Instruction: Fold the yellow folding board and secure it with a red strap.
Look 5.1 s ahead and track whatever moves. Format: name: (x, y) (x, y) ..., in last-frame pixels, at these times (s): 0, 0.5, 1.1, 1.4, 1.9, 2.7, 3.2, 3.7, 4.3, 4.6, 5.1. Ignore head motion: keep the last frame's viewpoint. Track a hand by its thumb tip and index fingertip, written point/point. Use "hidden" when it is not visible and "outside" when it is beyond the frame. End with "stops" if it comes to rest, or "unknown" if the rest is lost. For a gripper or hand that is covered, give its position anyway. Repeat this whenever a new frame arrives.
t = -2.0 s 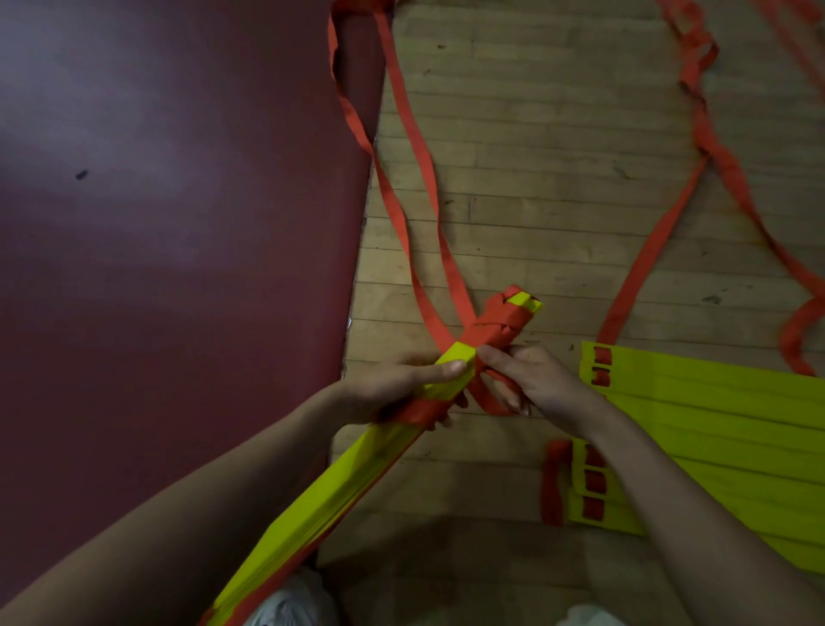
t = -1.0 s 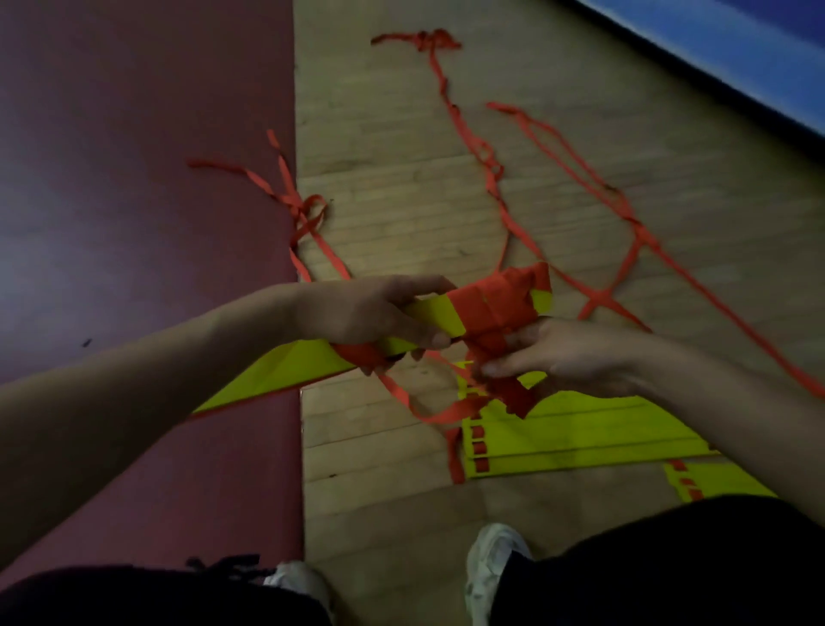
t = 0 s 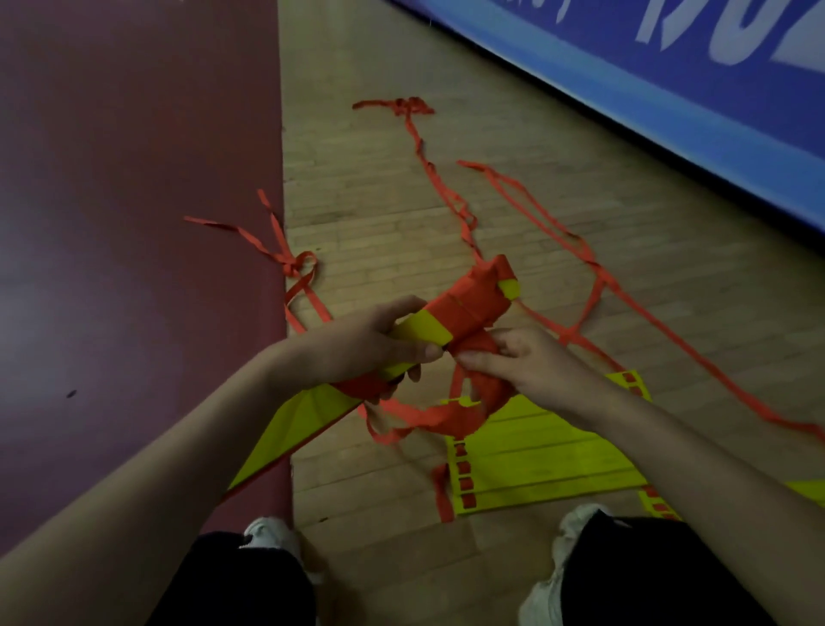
folded yellow slat board: (348, 381) (328, 382) (367, 381) (369, 366) (369, 351) (349, 368) (327, 394) (360, 369) (351, 362) (346, 353) (346, 345)
red strap: (483, 374) (486, 374) (515, 343) (524, 338) (493, 323) (482, 323) (486, 336) (508, 324) (494, 323) (490, 324) (491, 307)
left hand: (445, 354)/(446, 335) (450, 346)/(425, 320) (438, 313)/(442, 371) (421, 340)/(424, 361) (414, 331)/(417, 330) (423, 334)/(407, 319) (426, 332)/(426, 301) (412, 316)/(412, 368) (407, 316)/(411, 335) (402, 311)/(404, 324) (423, 309)/(408, 307)
right hand: (454, 361)/(456, 370) (459, 318)/(483, 371) (490, 280)/(485, 334) (495, 272)/(490, 321) (473, 327)/(476, 320) (446, 315)/(466, 328) (455, 283)/(470, 324) (481, 272)/(480, 306) (469, 328)/(469, 327) (465, 345)/(468, 336) (457, 307)/(472, 324)

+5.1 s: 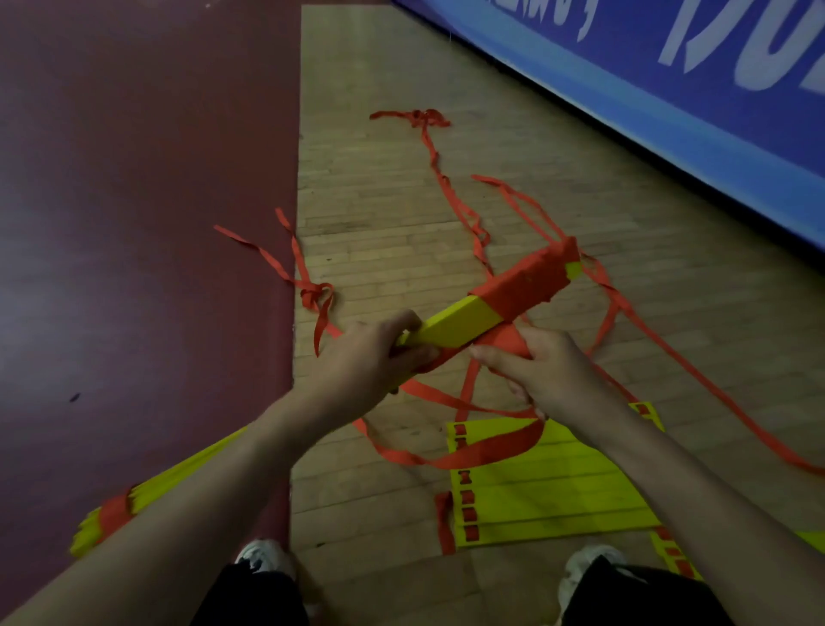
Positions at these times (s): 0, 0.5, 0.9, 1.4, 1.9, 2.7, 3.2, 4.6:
folded yellow slat board: (355, 381) (339, 397) (372, 413) (356, 389) (364, 387) (336, 385) (342, 386) (353, 390)
red strap: (509, 348) (517, 358) (519, 370) (500, 395) (495, 397) (490, 374) (492, 365) (477, 402)
left hand: (438, 346)/(421, 342) (452, 359)/(442, 334) (441, 379)/(437, 377) (429, 369)/(412, 345) (430, 386)/(423, 337) (413, 364)/(396, 343) (436, 348)/(408, 329) (428, 339)/(437, 323)
right hand: (473, 346)/(488, 365) (490, 310)/(482, 350) (485, 315)/(488, 362) (481, 361)/(455, 370) (470, 361)/(461, 363) (463, 377)/(451, 388) (464, 344)/(450, 367) (466, 382)/(452, 385)

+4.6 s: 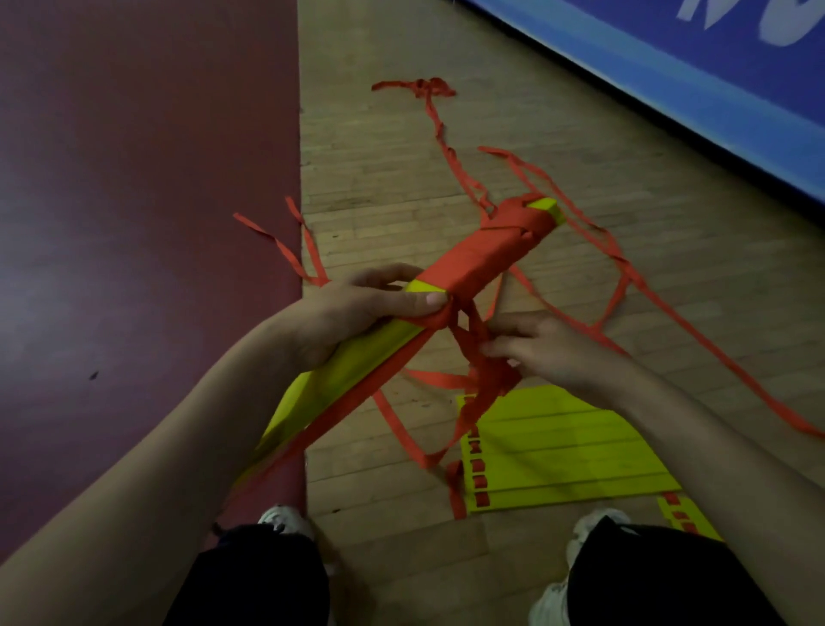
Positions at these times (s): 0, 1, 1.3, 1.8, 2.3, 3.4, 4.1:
folded yellow slat board: (367, 355) (325, 346) (346, 378) (354, 380) (352, 366) (353, 400) (357, 373)
red strap: (490, 368) (533, 382) (453, 399) (457, 394) (480, 370) (497, 360) (502, 356)
left hand: (442, 303)/(449, 289) (412, 279)/(404, 263) (460, 332)/(472, 301) (456, 363)/(483, 336) (438, 328)/(459, 319) (450, 324)/(426, 309) (417, 312)/(432, 359)
right hand: (478, 348)/(465, 351) (537, 411)/(542, 414) (469, 371)/(469, 315) (481, 362)/(467, 315) (470, 339)/(449, 342) (476, 303)/(484, 360) (472, 312)/(460, 336)

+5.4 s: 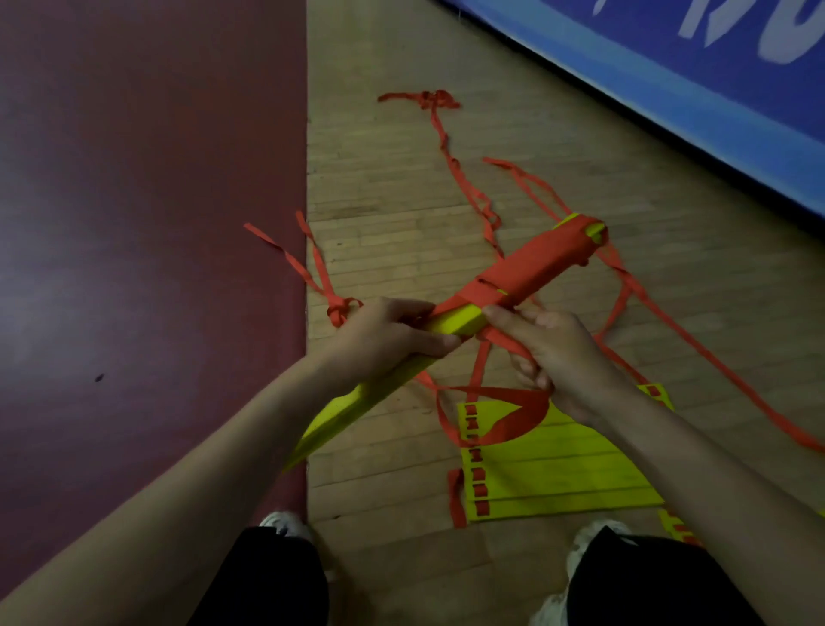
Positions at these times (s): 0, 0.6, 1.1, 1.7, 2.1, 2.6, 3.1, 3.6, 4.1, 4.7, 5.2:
folded yellow slat board: (387, 377) (376, 367) (374, 372) (390, 377) (388, 382) (380, 360) (372, 356) (397, 354) (402, 367) (402, 347) (395, 350)
red strap: (516, 351) (523, 339) (512, 357) (513, 350) (512, 348) (501, 343) (498, 336) (488, 347) (512, 339) (509, 343) (505, 347)
left hand: (455, 342)/(448, 316) (445, 330)/(437, 311) (462, 337)/(447, 293) (455, 362)/(452, 338) (443, 330)/(456, 353) (432, 336)/(429, 344) (432, 332)/(430, 317) (459, 334)/(441, 316) (474, 316)/(451, 312) (432, 318)/(441, 337) (461, 327)/(441, 328)
right hand: (487, 306)/(483, 329) (487, 321)/(507, 344) (482, 295)/(492, 348) (484, 285)/(492, 325) (483, 287)/(474, 323) (482, 343)/(479, 342) (467, 332)/(486, 349) (468, 288)/(480, 342) (483, 284)/(484, 328) (476, 323)/(468, 330) (475, 293)/(482, 336)

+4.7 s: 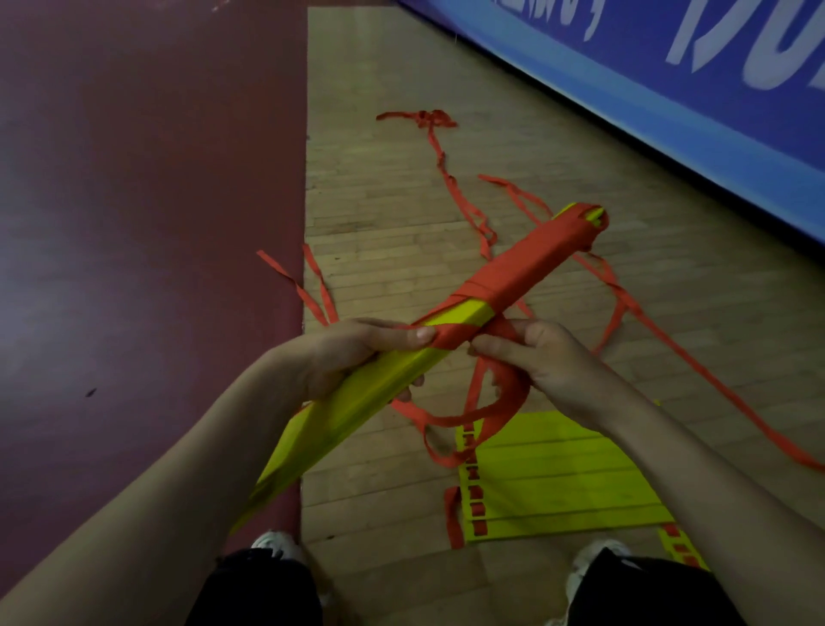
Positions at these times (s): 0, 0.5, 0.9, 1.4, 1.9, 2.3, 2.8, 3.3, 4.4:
folded yellow slat board: (400, 365) (392, 368) (411, 385) (427, 370) (407, 358) (393, 361) (393, 375) (413, 368) (414, 331)
red strap: (507, 361) (502, 365) (517, 367) (517, 365) (506, 349) (493, 345) (500, 362) (499, 364) (502, 339)
left hand: (430, 336)/(438, 355) (458, 345)/(438, 345) (476, 360)/(460, 338) (455, 358)/(464, 381) (428, 359)/(445, 348) (433, 352)/(428, 335) (454, 352)/(457, 317) (441, 338)/(441, 387) (420, 318)/(426, 340)
right hand: (474, 342)/(465, 348) (472, 312)/(479, 354) (487, 320)/(483, 353) (485, 317)/(484, 351) (463, 355)/(490, 366) (450, 347)/(495, 372) (480, 308)/(471, 352) (476, 315)/(460, 359) (469, 337)/(485, 343)

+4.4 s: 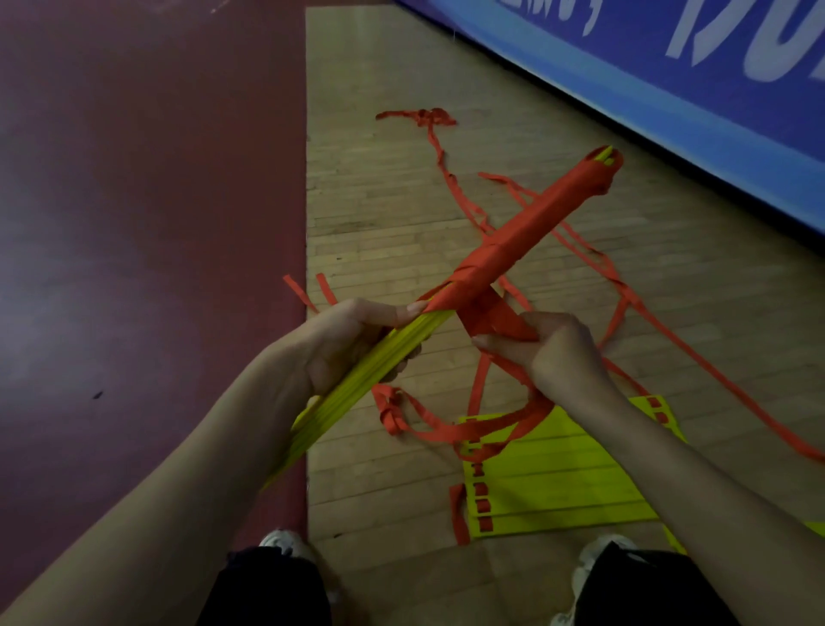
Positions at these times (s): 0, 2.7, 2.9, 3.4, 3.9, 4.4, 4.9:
folded yellow slat board: (419, 329) (429, 337) (419, 337) (428, 345) (442, 344) (450, 347) (461, 342)
red strap: (505, 336) (524, 357) (516, 351) (517, 357) (520, 371) (518, 373) (517, 382)
left hand: (425, 316)/(431, 337) (426, 320)/(429, 345) (420, 314)/(422, 334) (447, 333)/(423, 333) (471, 348)/(454, 334) (470, 357)/(468, 353) (434, 370)/(448, 365)
right hand: (473, 334)/(489, 339) (491, 314)/(486, 324) (475, 345)/(480, 347) (467, 329)/(481, 351) (488, 295)/(495, 336) (480, 307)/(475, 336) (481, 357)/(476, 349)

